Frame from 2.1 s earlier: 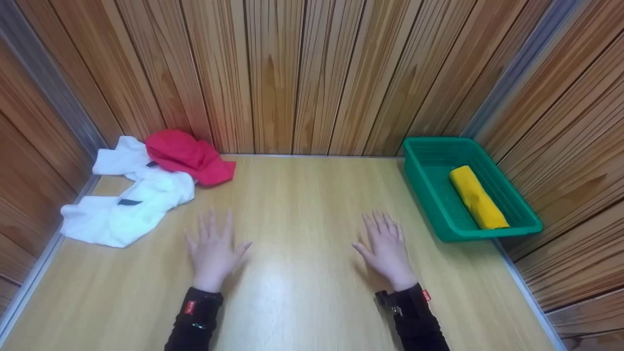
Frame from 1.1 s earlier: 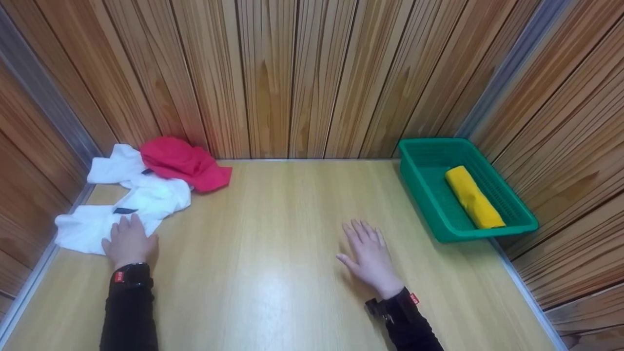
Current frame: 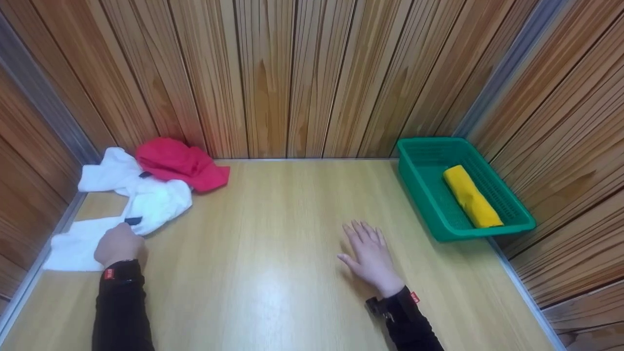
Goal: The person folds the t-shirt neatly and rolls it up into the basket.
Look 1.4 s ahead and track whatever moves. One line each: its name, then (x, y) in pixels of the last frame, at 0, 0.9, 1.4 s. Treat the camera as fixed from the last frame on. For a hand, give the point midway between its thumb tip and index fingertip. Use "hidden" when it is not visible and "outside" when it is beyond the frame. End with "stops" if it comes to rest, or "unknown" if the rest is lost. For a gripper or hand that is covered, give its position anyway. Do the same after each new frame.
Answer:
white t-shirt: (137, 208) (92, 199) (169, 183)
left hand: (135, 239) (47, 168) (136, 144)

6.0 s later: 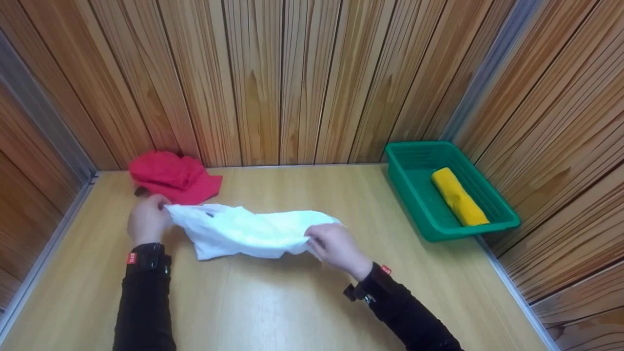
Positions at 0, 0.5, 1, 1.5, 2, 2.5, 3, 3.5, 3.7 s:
white t-shirt: (253, 232) (261, 246) (263, 247) (266, 247) (267, 247) (267, 246) (279, 211) (282, 204) (284, 203)
left hand: (171, 208) (172, 215) (197, 211) (262, 219) (264, 233) (251, 230) (206, 199) (190, 183) (189, 178)
right hand: (310, 239) (317, 235) (330, 224) (347, 224) (346, 233) (353, 229) (387, 201) (403, 179) (411, 174)

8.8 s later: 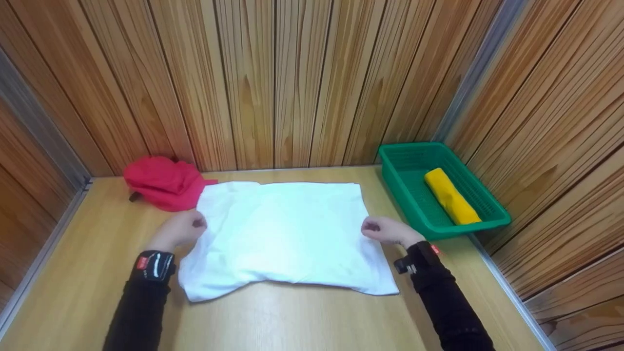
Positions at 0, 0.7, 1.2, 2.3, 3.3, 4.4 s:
left hand: (211, 231) (218, 224) (215, 229) (204, 251) (210, 235) (224, 221)
right hand: (367, 234) (363, 216) (363, 220) (378, 241) (371, 236) (363, 219)

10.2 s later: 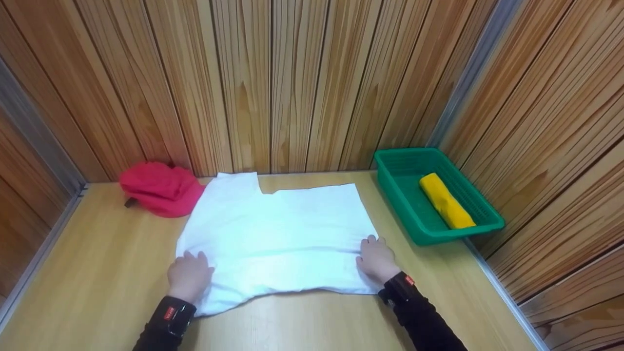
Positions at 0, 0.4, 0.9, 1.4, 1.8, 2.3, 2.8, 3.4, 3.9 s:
white t-shirt: (279, 243) (278, 236) (279, 226) (278, 225) (279, 226) (280, 230) (281, 239) (278, 259) (277, 261)
left hand: (210, 263) (212, 248) (214, 237) (193, 239) (213, 258) (214, 275) (210, 287) (208, 312) (208, 309)
right hand: (366, 252) (364, 241) (361, 229) (362, 233) (365, 253) (368, 269) (375, 279) (381, 296) (381, 293)

